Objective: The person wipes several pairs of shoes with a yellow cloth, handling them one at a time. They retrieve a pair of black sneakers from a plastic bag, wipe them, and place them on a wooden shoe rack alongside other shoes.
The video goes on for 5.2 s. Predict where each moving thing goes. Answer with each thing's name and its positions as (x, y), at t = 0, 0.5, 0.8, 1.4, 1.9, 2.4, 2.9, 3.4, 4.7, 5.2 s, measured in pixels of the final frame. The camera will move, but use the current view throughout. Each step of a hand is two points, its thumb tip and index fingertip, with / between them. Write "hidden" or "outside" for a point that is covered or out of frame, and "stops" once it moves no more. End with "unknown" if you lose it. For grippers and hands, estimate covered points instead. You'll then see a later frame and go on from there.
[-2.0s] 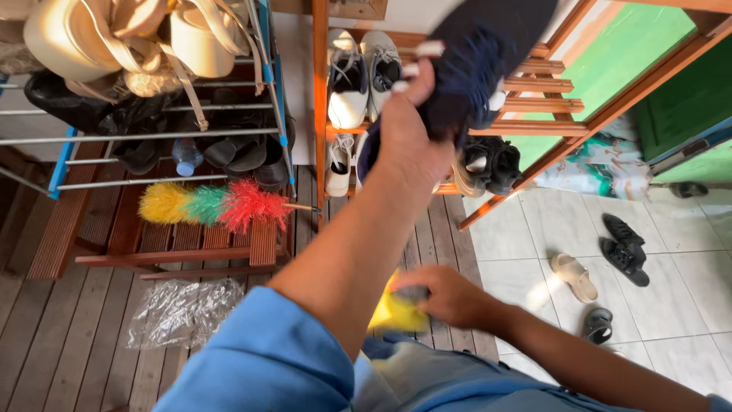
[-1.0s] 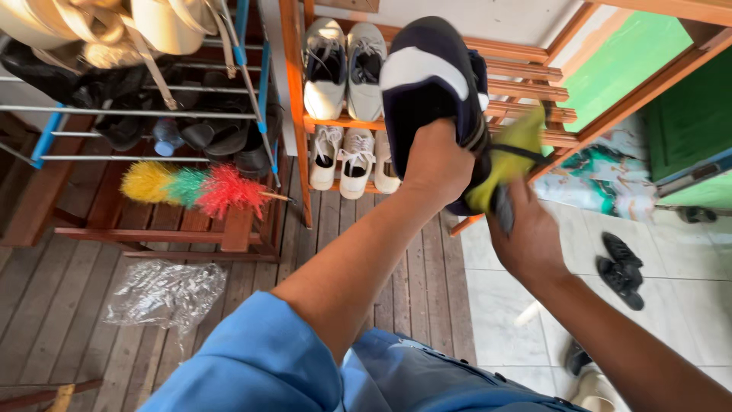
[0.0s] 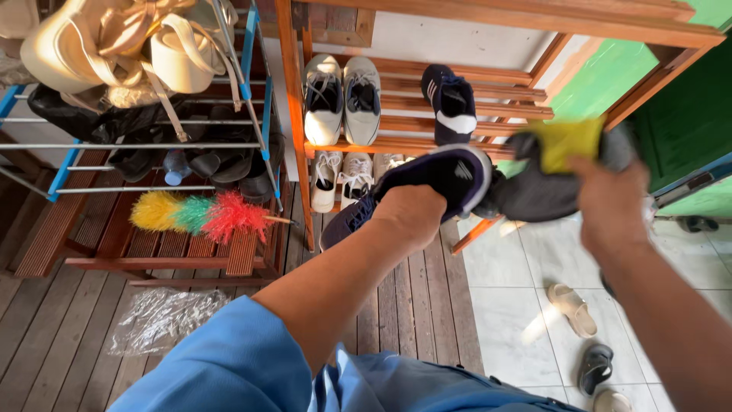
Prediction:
navy sneaker with white stripes: (409, 192) (455, 193) (450, 202) (408, 133) (429, 110) (375, 115) (387, 139) (371, 139) (428, 147) (414, 144)
yellow and gray cloth: (555, 172) (531, 165) (482, 159) (455, 161) (595, 24) (493, 175) (501, 175) (453, 133) (540, 68) (587, 88)
left hand: (425, 222)/(428, 222) (446, 212)/(441, 215) (443, 200)/(440, 205) (412, 108)/(429, 119) (418, 84)/(430, 102) (412, 114)/(418, 126) (420, 179)/(424, 148) (411, 168)/(436, 129) (449, 180)/(449, 164) (428, 122)/(445, 126)
right hand: (554, 169)/(554, 152) (533, 170)/(536, 156) (478, 216)/(474, 179) (443, 217)/(466, 175) (541, 74)/(554, 54) (514, 171)/(502, 161) (513, 159)/(501, 125) (496, 178)/(478, 150) (505, 144)/(532, 105) (579, 114)/(639, 67)

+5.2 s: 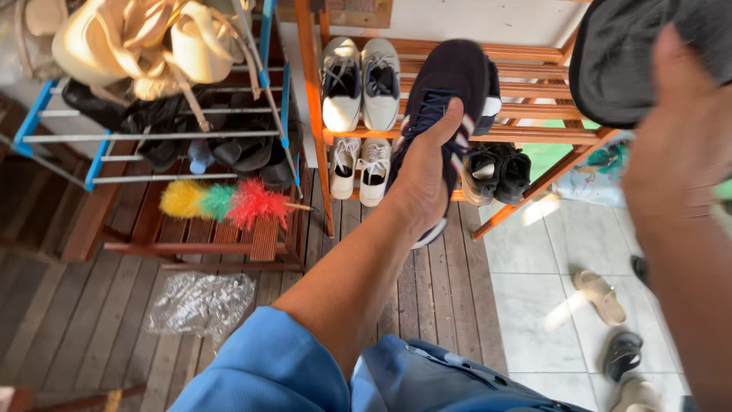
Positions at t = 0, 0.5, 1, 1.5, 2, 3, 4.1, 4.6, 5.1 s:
navy sneaker with white stripes: (440, 126) (504, 107) (559, 118) (509, 163) (494, 148) (452, 142) (464, 89) (458, 113) (435, 124)
yellow and gray cloth: (640, 57) (654, 154) (641, 232) outside outside (623, 270) (625, 153) (618, 158) (511, 302)
left hand: (456, 101)/(474, 104) (488, 105)/(512, 102) (572, 115)/(575, 128) (521, 196)/(524, 195) (498, 197)/(499, 199) (477, 157)/(470, 161) (446, 68)/(469, 65) (441, 104)/(464, 121) (425, 107)/(446, 112)
right hand: (630, 87)/(707, 29) (648, 198)/(682, 159) (666, 252)/(692, 223) outside (729, 174)/outside (626, 218)/(636, 215) (629, 181)/(655, 163) (629, 157)/(638, 133) (492, 272)/(483, 253)

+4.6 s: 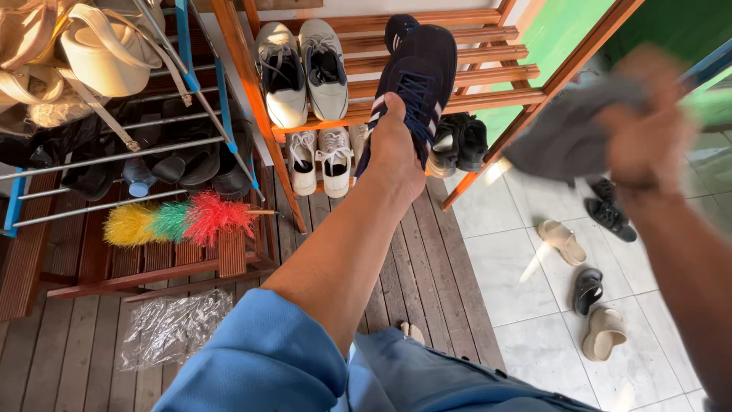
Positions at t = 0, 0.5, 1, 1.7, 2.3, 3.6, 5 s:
navy sneaker with white stripes: (409, 103) (392, 117) (389, 117) (379, 81) (368, 67) (361, 64) (369, 62)
navy sneaker with white stripes: (399, 31) (399, 31) (399, 31) (399, 31) (413, 16) (409, 38) (410, 56)
yellow and gray cloth: (572, 132) (490, 287) (423, 281) (419, 166) (433, 118) (444, 110) (328, 139)
left hand: (391, 96)/(416, 110) (374, 101)/(396, 102) (394, 74)/(423, 81) (390, 104)/(392, 106) (374, 97)/(377, 80) (380, 91)/(374, 76) (305, 137)/(291, 130)
right hand: (583, 130)/(587, 105) (468, 261)/(455, 242) (424, 224)/(414, 223) (405, 114)/(402, 134) (421, 83)/(436, 62) (413, 82)/(422, 71) (298, 112)/(295, 115)

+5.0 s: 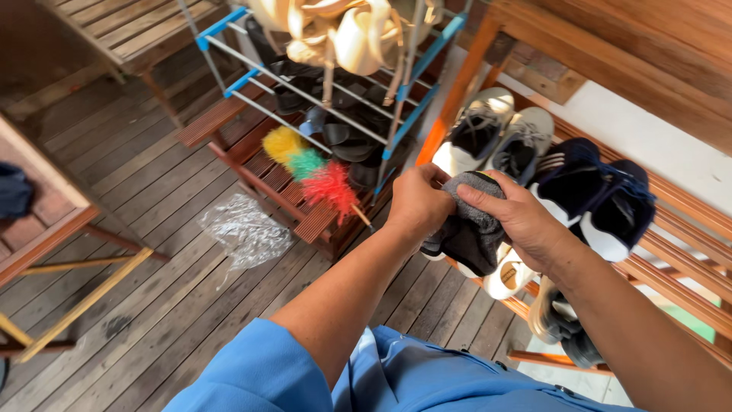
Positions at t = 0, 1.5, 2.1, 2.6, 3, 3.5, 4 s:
yellow and gray cloth: (469, 223) (272, 125) (270, 148) (248, 174) (326, 185) (421, 245) (423, 286)
black plastic bag: (300, 74) (238, 16) (211, 15) (150, 69) (186, 97) (331, 180) (334, 191)
left hand: (452, 204)/(448, 188) outside/(245, 2) (245, 55)/(252, 56) (178, 147)/(174, 135) (193, 179)/(223, 164) (314, 201)/(341, 217) (369, 246)/(384, 215)
right hand: (466, 188)/(461, 183) (278, 97)/(284, 113) (286, 117)/(290, 119) (259, 127)/(260, 144) (338, 124)/(333, 137) (428, 182)/(438, 183) (425, 213)/(431, 211)

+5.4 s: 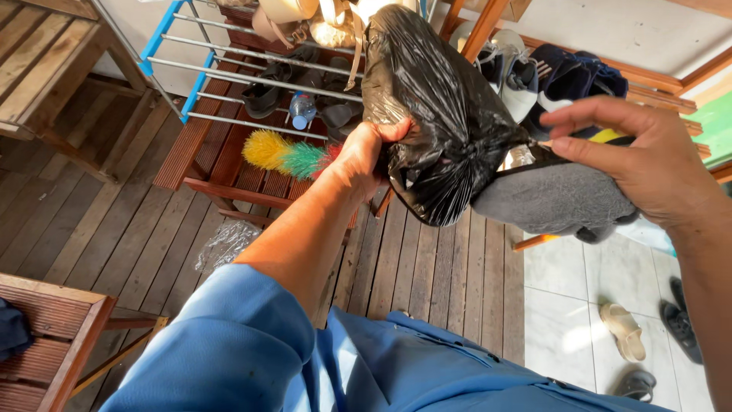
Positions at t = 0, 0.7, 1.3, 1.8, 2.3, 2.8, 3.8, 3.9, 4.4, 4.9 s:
yellow and gray cloth: (555, 197) (542, 212) (618, 230) (698, 205) (662, 219) (641, 239) (626, 276) (617, 294) (679, 224) (669, 209)
black plastic bag: (440, 114) (469, 125) (535, 121) (560, 137) (565, 151) (558, 149) (551, 156) (538, 148) (542, 170) (526, 177)
black sneaker with pink stripes: hidden hidden hidden hidden hidden hidden (585, 150) (579, 140) (597, 150) (617, 146)
black sneaker with pink stripes: hidden hidden hidden hidden hidden hidden hidden hidden (579, 213) (557, 205)
left hand: (408, 119)/(418, 124) (448, 123)/(448, 130) (519, 126)/(495, 130) (524, 132)/(507, 143) (531, 144)/(512, 149) (535, 151)/(508, 153) (528, 156)/(508, 157) (521, 155)/(502, 158) (533, 157)/(519, 160) (514, 161)/(508, 165)
right hand: (554, 153)/(548, 126) (545, 146)/(547, 148) (639, 164)/(632, 163) (729, 140)/(722, 141) (659, 171)/(666, 162) (638, 180)/(657, 180) (630, 223)/(639, 210) (622, 225)/(621, 210) (676, 185)/(691, 163) (664, 154)/(665, 115)

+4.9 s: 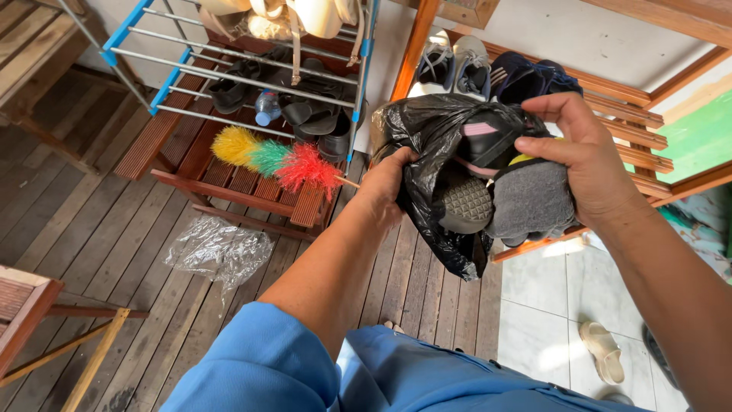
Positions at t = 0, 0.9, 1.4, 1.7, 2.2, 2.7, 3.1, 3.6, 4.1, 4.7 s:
yellow and gray cloth: (532, 200) (497, 204) (600, 200) (577, 176) (560, 151) (398, 94) (342, 9) (317, 11) (256, 140) (304, 106)
black plastic bag: (432, 172) (396, 172) (320, 172) (295, 153) (347, 127) (230, 111) (146, 88) (189, 50) (183, 54) outside
black sneaker with pink stripes: (486, 137) (446, 144) (490, 166) (496, 98) (554, 31) outside outside outside outside outside
black sneaker with pink stripes: (461, 200) (424, 202) (344, 153) (304, 133) (355, 111) (261, 97) (180, 76) (226, 36) (249, 64) (228, 120)
left hand: (417, 154)/(419, 160) (381, 151)/(390, 152) (278, 146)/(284, 150) (244, 148)/(254, 143) (289, 117)/(301, 114) (168, 92)/(183, 91) (82, 65)/(107, 66) (138, 28)/(163, 32) (159, 56)/(186, 55) outside
right hand: (522, 145)/(527, 109) (470, 151)/(475, 115) (547, 166)/(521, 136) (536, 149)/(529, 111) (542, 107)/(564, 87) (368, 39)/outside outside outside (216, 42)/(239, 57) (231, 40)/(214, 33)

